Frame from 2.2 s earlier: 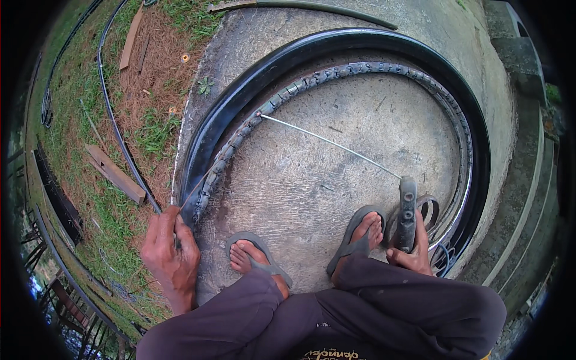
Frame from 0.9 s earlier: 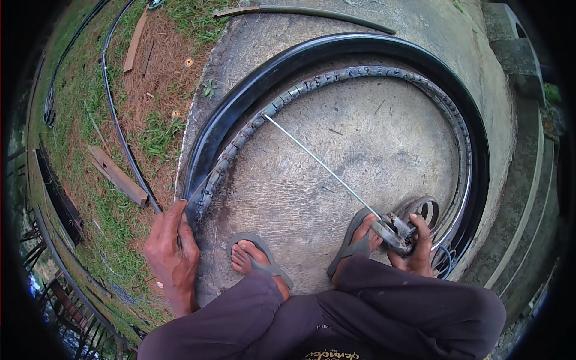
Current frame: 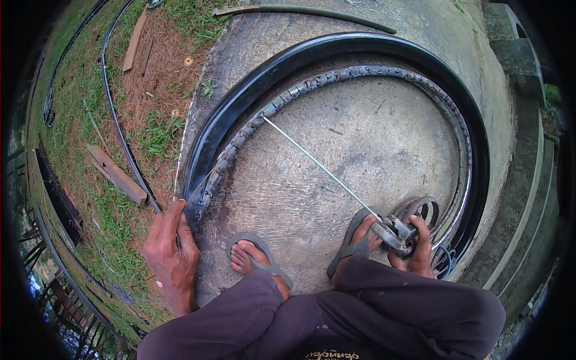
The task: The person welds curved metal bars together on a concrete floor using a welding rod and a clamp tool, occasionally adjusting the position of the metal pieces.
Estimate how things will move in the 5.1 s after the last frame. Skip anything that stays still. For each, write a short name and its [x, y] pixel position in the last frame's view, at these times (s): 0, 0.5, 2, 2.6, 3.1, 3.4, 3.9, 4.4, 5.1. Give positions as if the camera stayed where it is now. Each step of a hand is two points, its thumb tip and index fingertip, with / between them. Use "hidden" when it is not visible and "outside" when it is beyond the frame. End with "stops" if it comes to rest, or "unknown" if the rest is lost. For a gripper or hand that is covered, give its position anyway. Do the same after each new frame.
grey welding clamp with electrode: [394, 235] [397, 234] [401, 226] [398, 226] stops
thin rusty filler rod: [217, 160] [215, 161] [225, 143] [227, 143] [227, 144] [228, 144] [230, 143] [229, 144] [237, 134]
left hand: [176, 219]/[178, 204] [176, 221]/[178, 205] [179, 198]/[181, 179] [178, 198]/[180, 179] [180, 201]/[182, 182] [179, 207]/[181, 184] [180, 204]/[183, 182] [180, 201]/[183, 179] [187, 191]/[191, 170]

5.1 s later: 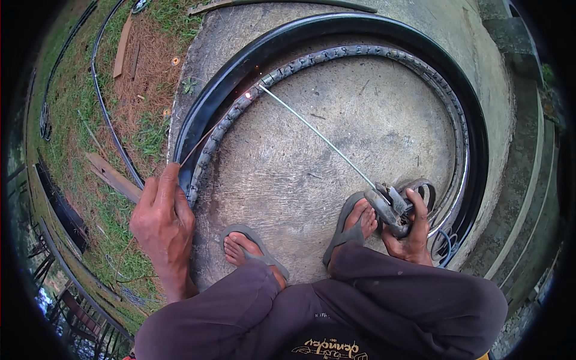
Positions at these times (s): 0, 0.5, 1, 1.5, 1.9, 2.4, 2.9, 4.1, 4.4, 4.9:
left hand: [170, 187]/[172, 166] [171, 187]/[174, 165] [171, 188]/[174, 166] [173, 188]/[175, 167] [173, 186]/[175, 165] [171, 193]/[172, 169] [170, 189]/[173, 167] [176, 175]/[181, 154] stops
right hand: [389, 225]/[410, 189] [387, 225]/[407, 187] [386, 224]/[409, 189] [388, 225]/[409, 188] [380, 221]/[407, 188] [382, 221]/[409, 188] [378, 222]/[407, 186] [385, 219]/[412, 184] [384, 219]/[410, 184] [387, 223]/[408, 185]

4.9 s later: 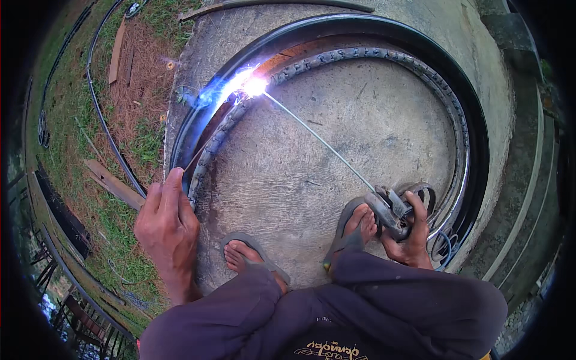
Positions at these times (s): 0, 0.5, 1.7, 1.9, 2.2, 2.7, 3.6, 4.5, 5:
grey welding clamp with electrode: [390, 213] [391, 214] [391, 213] [389, 213] [385, 213] [387, 213] [386, 213] [402, 209] [399, 215]
thin rusty filler rod: [214, 133] [214, 133] [215, 132] [216, 132] [216, 133] [218, 133] [217, 131] [209, 138] [203, 152]
left hand: [173, 189]/[176, 169] [173, 191]/[177, 170] [176, 193]/[176, 169] [173, 195]/[177, 168] [177, 193]/[178, 170] [179, 197]/[180, 173] [178, 192]/[179, 167] [163, 203]/[166, 177] [155, 209]/[158, 189]

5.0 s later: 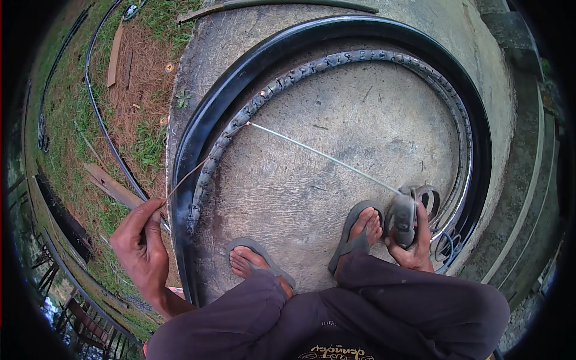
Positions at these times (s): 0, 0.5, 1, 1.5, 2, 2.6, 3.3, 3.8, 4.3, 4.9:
grey welding clamp with electrode: [403, 219] [419, 210] [397, 219] [393, 219] [396, 219] [401, 217] [396, 217] [398, 219] [397, 219] [389, 210]
thin rusty filler rod: [205, 160] [202, 144] [220, 139] stops
left hand: [158, 220]/[161, 200] [157, 213]/[159, 196] [177, 205]/[181, 185] [179, 201]/[184, 181] stops
right hand: [391, 238]/[412, 194] [399, 233]/[425, 191] [394, 229]/[418, 197] [387, 230]/[415, 195] [391, 230]/[415, 195] [393, 228]/[417, 194] [393, 228]/[417, 192] [396, 230]/[417, 194] [399, 231]/[419, 195] [401, 229]/[420, 191]

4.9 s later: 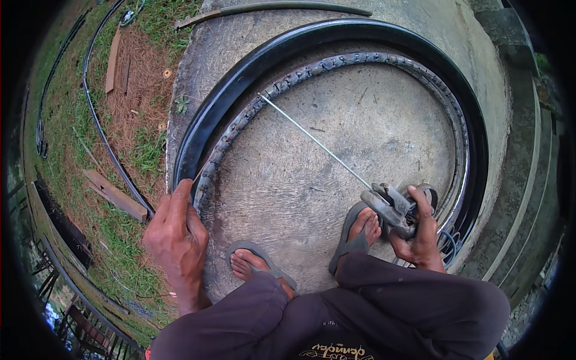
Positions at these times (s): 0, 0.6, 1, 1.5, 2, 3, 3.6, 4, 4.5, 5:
grey welding clamp with electrode: [389, 210] [398, 210] [409, 199] [400, 210] [395, 214] [393, 213] [394, 213] [388, 209] [397, 210] [390, 214]
right hand: [401, 228]/[419, 190] [405, 229]/[420, 184] [400, 233]/[416, 186] [400, 226]/[421, 188] [399, 231]/[417, 190] [396, 231]/[415, 189] [398, 230]/[416, 189] [388, 226]/[413, 186] stops

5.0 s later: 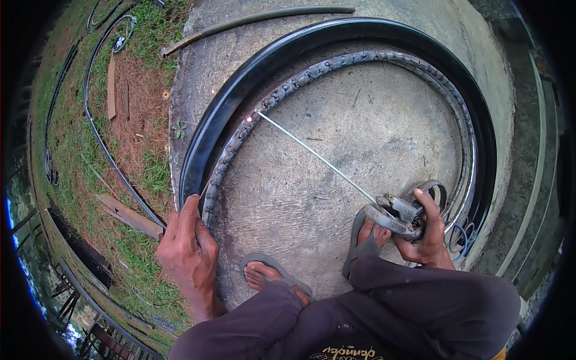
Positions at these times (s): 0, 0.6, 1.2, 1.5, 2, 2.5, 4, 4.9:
grey welding clamp with electrode: [394, 217] [400, 214] [393, 214] [395, 215] [390, 215] [412, 202] [446, 182] [442, 214]
thin rusty filler rod: [221, 156] [221, 156] [223, 155] [221, 156] [223, 154] [212, 153] [425, 90] [409, 67]
left hand: [191, 216]/[193, 200] [191, 220]/[193, 200] [192, 219]/[195, 200] [191, 219]/[194, 200] [192, 217]/[195, 199] [178, 225]/[178, 209] [408, 109]/[405, 91] [381, 68]/[393, 55]
right hand: [396, 229]/[418, 189] [397, 226]/[420, 187] [394, 227]/[416, 187] [396, 227]/[418, 187] [392, 228]/[414, 187] [403, 220]/[433, 180] [427, 208]/[462, 180] [427, 225]/[460, 204]

